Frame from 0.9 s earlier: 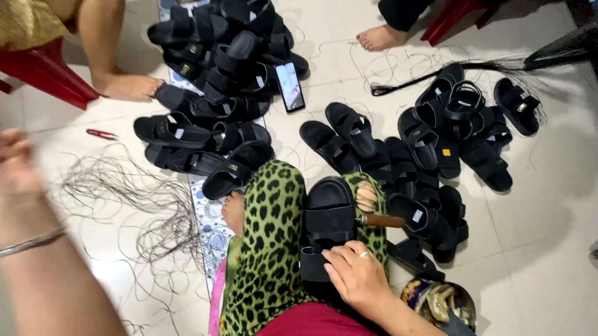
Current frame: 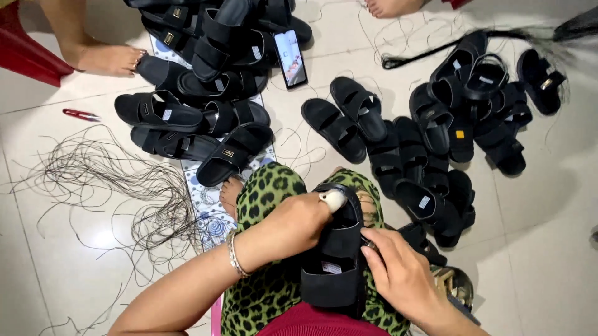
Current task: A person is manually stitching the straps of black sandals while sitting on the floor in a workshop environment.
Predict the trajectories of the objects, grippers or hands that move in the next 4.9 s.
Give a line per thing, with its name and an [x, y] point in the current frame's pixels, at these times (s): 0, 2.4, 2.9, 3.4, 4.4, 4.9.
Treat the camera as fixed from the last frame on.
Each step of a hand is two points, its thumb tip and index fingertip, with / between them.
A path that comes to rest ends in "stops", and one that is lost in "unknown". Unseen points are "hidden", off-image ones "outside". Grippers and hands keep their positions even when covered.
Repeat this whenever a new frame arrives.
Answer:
black two-strap sandal: [334, 248] hidden hidden [340, 216] [338, 280] [341, 277]
wooden-handled stitching awl: [372, 246] hidden hidden hidden [416, 281] [405, 280]

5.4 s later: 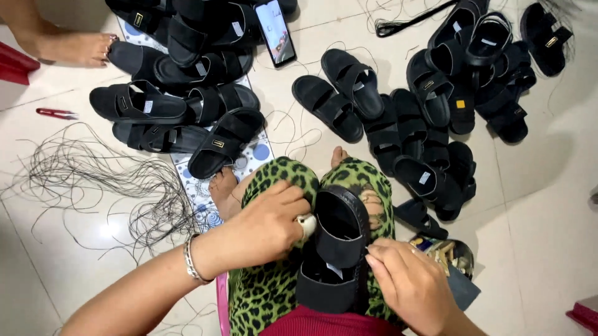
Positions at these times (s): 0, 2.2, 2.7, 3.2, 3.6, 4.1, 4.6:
black two-strap sandal: [335, 250] [338, 259] [338, 259] [338, 259] [337, 257] [373, 268] [368, 262]
wooden-handled stitching awl: [376, 252] hidden hidden hidden hidden [416, 254] [396, 248]
left hand: [309, 240]/[299, 239] [284, 252]/[293, 249] [231, 155]/[251, 181] [234, 212]/[224, 198] [329, 259]/[326, 230] [351, 263]/[346, 229] [357, 256]/[349, 231]

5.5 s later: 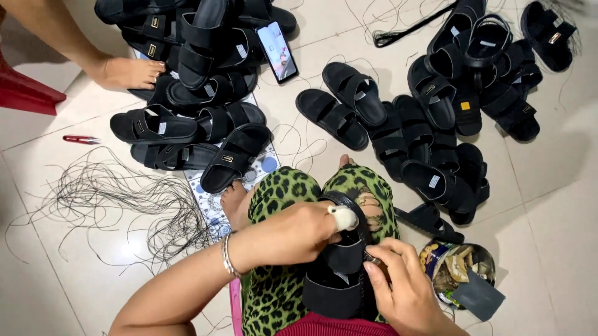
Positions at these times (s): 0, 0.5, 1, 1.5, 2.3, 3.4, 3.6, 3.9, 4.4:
black two-strap sandal: [338, 259] [343, 257] [334, 264] [331, 244] [330, 248] [328, 251] [327, 250] [328, 248] [330, 254]
wooden-handled stitching awl: [376, 260] [436, 273] hidden hidden [426, 245] [365, 236] [364, 236] [369, 247] [459, 263]
left hand: [327, 236]/[333, 231] [325, 227]/[324, 220] [309, 231]/[319, 219] [292, 242]/[294, 226] [292, 210]/[268, 218] [338, 212]/[331, 198] [333, 227]/[334, 198] [309, 259]/[309, 255] [317, 233]/[326, 221]
right hand: [367, 267]/[370, 249] [399, 280]/[412, 271] [395, 232]/[396, 223] [474, 191]/[480, 176] [410, 231]/[406, 255] [369, 243]/[365, 229] [363, 245]/[367, 236] [365, 250]/[372, 246] [443, 279]/[423, 241]

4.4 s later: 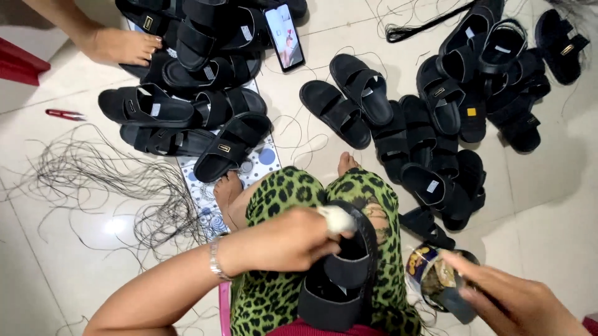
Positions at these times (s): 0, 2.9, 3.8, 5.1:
black two-strap sandal: [340, 267] [342, 266] [351, 251] [353, 277]
wooden-handled stitching awl: [467, 284] [489, 215] [374, 252] [412, 263]
left hand: [332, 247]/[343, 235] [229, 153]/[214, 151] [365, 263]/[355, 262] [323, 247]/[333, 230]
right hand: [450, 299]/[431, 258] [462, 218]/[469, 185] [378, 258]/[379, 247] [405, 263]/[395, 254]

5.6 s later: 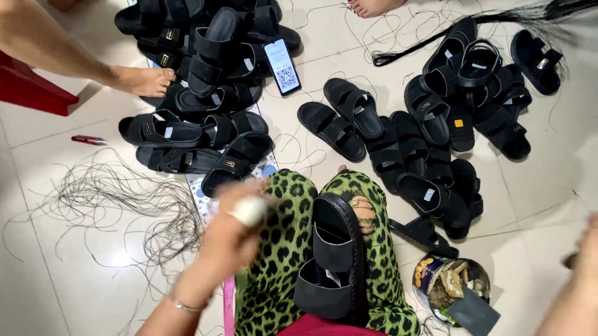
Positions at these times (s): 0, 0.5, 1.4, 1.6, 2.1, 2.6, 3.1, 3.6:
wooden-handled stitching awl: [572, 260] [407, 267] [422, 240] [397, 251] [392, 250] [372, 241] [404, 246] hidden
left hand: [266, 210]/[271, 190] [329, 231]/[321, 208] [241, 204]/[240, 183] [327, 227]/[336, 195] [343, 222]/[340, 205] [299, 244]/[295, 239] [322, 243]/[327, 231] [308, 230]/[312, 219]
right hand: [580, 213]/[585, 204] [379, 267]/[370, 270] [415, 251]/[402, 224] [386, 267]/[367, 243] [392, 258]/[369, 235] [365, 251]/[368, 231] [405, 263]/[389, 233] [398, 275]/[393, 270]

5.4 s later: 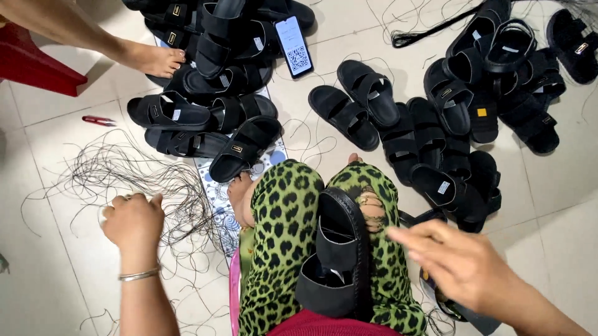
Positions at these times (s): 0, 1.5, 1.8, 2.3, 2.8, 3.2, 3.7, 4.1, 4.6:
wooden-handled stitching awl: [430, 239] [383, 248] [453, 244] [438, 252] [428, 254] [409, 266] [408, 262] [407, 260] [430, 253]
left hand: [160, 189]/[151, 196] [318, 235]/[326, 228] [316, 236]/[321, 230] [335, 224]/[343, 187] [343, 229]/[340, 215] [329, 230]/[332, 205] [307, 244]/[302, 239] [282, 204]/[320, 199] [311, 213]/[306, 204]
right hand: [419, 255]/[392, 230] [373, 249]/[378, 226] [463, 266]/[437, 233] [413, 272]/[402, 256] [405, 247]/[392, 239] [384, 270]/[364, 258] [525, 208]/[518, 209] [391, 247]/[385, 232] [407, 241]/[395, 262]

